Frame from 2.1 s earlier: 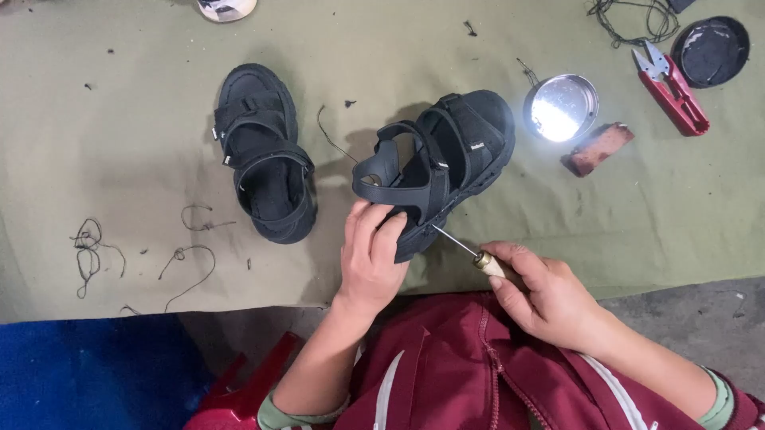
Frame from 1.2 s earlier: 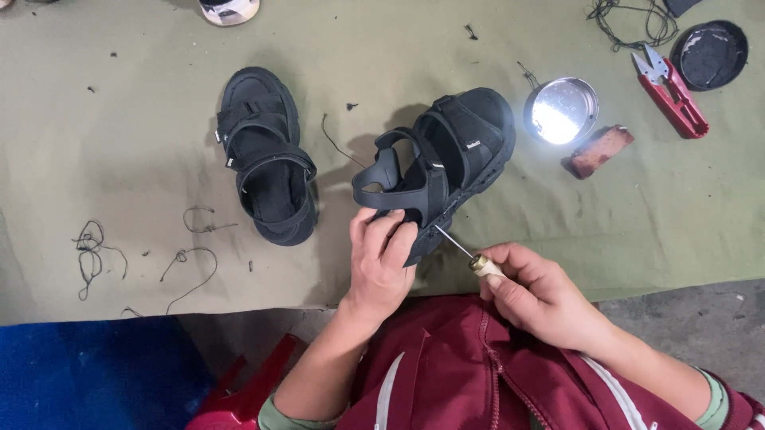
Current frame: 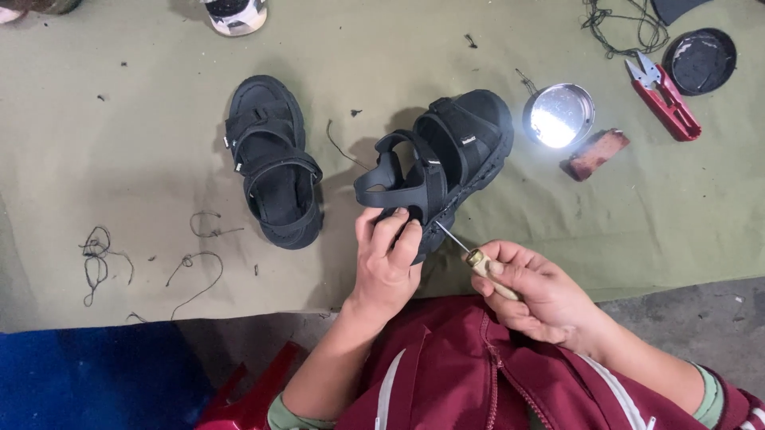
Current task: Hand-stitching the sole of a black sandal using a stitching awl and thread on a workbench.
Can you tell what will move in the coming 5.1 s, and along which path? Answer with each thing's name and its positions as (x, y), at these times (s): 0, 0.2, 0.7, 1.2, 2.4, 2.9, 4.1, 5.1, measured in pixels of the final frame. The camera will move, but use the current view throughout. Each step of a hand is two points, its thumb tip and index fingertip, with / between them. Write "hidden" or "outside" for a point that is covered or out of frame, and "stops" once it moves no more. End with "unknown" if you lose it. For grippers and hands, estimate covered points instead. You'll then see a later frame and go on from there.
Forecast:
black strap sandal: (438, 172) (437, 171) (434, 170) (434, 169) (434, 165) (433, 164) (441, 146) (451, 176)
wooden-handled stitching awl: (478, 262) (479, 257) (474, 259) (477, 252) (475, 244) (475, 243) (478, 231) (495, 257)
left hand: (414, 232)/(418, 221) (415, 231)/(421, 221) (411, 231)/(415, 220) (413, 231)/(417, 220) (413, 228)/(418, 213) (416, 227)/(419, 210) (442, 229)/(455, 225) (438, 250)/(455, 251)
right hand: (492, 266)/(480, 264) (481, 274)/(474, 251) (485, 262)/(475, 259) (479, 271)/(475, 245) (474, 264)/(474, 239) (485, 245)/(476, 246) (479, 242)/(473, 217) (499, 271)/(492, 242)

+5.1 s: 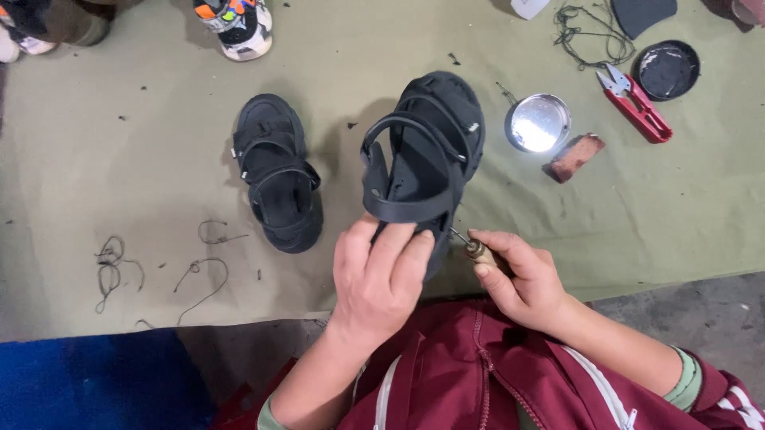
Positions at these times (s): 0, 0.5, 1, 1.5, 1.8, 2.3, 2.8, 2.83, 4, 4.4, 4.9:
black strap sandal: (424, 167) (417, 185) (415, 184) (411, 178) (409, 176) (409, 172) (409, 169) stops
wooden-handled stitching awl: (477, 250) (474, 246) (457, 249) (447, 245) (465, 247) (466, 242) (444, 235) (446, 235) (448, 232) (456, 232) (455, 226)
left hand: (415, 233)/(430, 234) (400, 223)/(411, 219) (379, 225)/(395, 225) (373, 216)/(383, 223) (375, 214)/(382, 218) (377, 209)/(381, 217) (378, 208)/(381, 214) (379, 208)/(381, 213) (379, 211)/(387, 211) stops
right hand: (481, 263)/(474, 236) (482, 263)/(478, 239) (464, 262)/(461, 260) (455, 253)/(448, 252) (468, 264)/(469, 240) (468, 259)/(471, 232) (450, 242)/(447, 245) (453, 245)/(450, 242) (457, 235)/(447, 241) (458, 249)/(462, 228) (457, 233)/(463, 218)

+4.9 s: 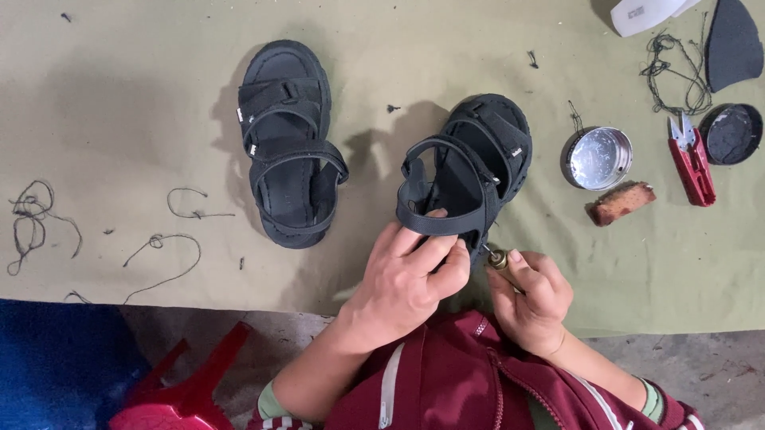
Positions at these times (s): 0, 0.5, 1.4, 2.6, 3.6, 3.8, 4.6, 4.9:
wooden-handled stitching awl: (498, 260) (490, 264) (483, 269) (477, 270) (481, 261) stops
left hand: (450, 245)/(459, 251) (453, 242)/(461, 249) (450, 323)/(455, 283) (439, 228)/(430, 217) (444, 266)/(437, 264) (407, 305)/(398, 303) (443, 267)/(424, 246) (450, 255)/(447, 254)
right hand: (496, 267)/(514, 257) (502, 274)/(487, 260) (500, 275)/(474, 265) (484, 284)/(469, 265) (476, 276)/(481, 252) (479, 273)/(485, 251) (485, 267)/(478, 257) (488, 268)/(476, 268)

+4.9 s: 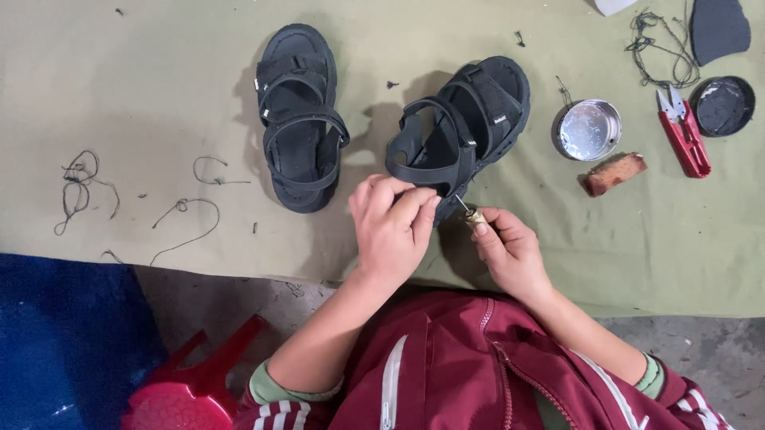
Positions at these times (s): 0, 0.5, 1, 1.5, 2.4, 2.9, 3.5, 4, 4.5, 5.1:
black strap sandal: (457, 139) (461, 138) (478, 134) (483, 136) (491, 134) (480, 136) stops
wooden-handled stitching awl: (475, 219) (474, 219) (484, 216) (488, 225) (489, 222) (488, 221) (487, 221) (485, 220) stops
left hand: (434, 196)/(433, 197) (462, 223)/(444, 194) (446, 190)/(453, 190) (446, 189)/(452, 192) (451, 189)/(457, 189) (459, 200)/(463, 208) (450, 208)/(454, 216) (467, 221)/(448, 213) (453, 209)/(435, 212) (461, 235)/(447, 233)
right hand: (477, 222)/(467, 225) (482, 225)/(467, 217) (487, 231)/(487, 212) (489, 240)/(490, 223) (491, 234)/(488, 200) (477, 231)/(487, 210) (481, 231)/(489, 211) (476, 228)/(483, 208) stops

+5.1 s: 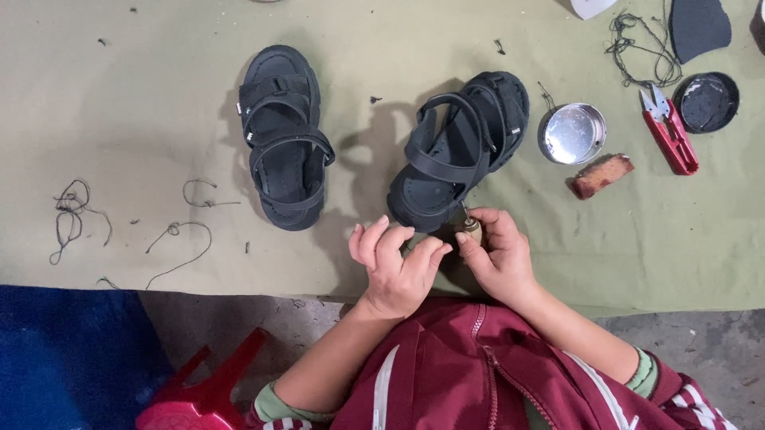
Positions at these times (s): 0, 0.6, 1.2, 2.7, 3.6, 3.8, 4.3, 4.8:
wooden-handled stitching awl: (471, 227) (471, 227) (466, 224) (458, 233) (460, 235) (463, 239) stops
black stitching thread: (433, 235) (418, 252) stops
left hand: (447, 251)/(434, 248) (425, 204)/(438, 202) (424, 187)/(434, 181) (407, 205)/(413, 198) (414, 209)/(417, 202) (418, 214)/(422, 206) (420, 211)/(423, 205) (412, 214)/(421, 218)
right hand: (463, 235)/(470, 215) (462, 235)/(469, 216) (460, 233)/(462, 217) (462, 249)/(458, 224) (459, 254)/(462, 227) (461, 256)/(465, 230) (462, 256)/(465, 231) (466, 254)/(457, 227)

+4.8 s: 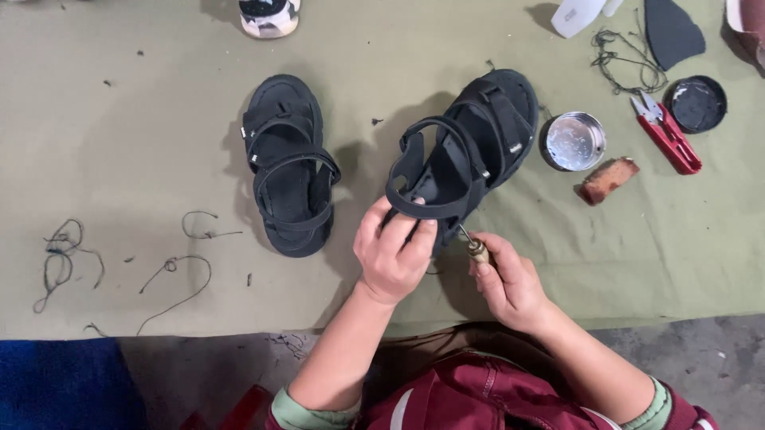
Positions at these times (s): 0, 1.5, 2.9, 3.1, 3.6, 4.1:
black strap sandal: (463, 158) (445, 157) (455, 155) (456, 155) (459, 158) (432, 133)
wooden-handled stitching awl: (477, 250) (469, 238) (483, 247) (484, 249) (490, 258) (565, 220)
left hand: (427, 216)/(437, 219) (411, 204)/(421, 201) (401, 203)/(421, 200) (406, 202)/(422, 203) (407, 204)/(423, 202) (405, 190)/(403, 182)
right hand: (484, 263)/(471, 235) (484, 251)/(459, 244) (491, 267)/(471, 257) (488, 274)/(485, 248) (495, 284)/(490, 257) (562, 243)/(574, 212)

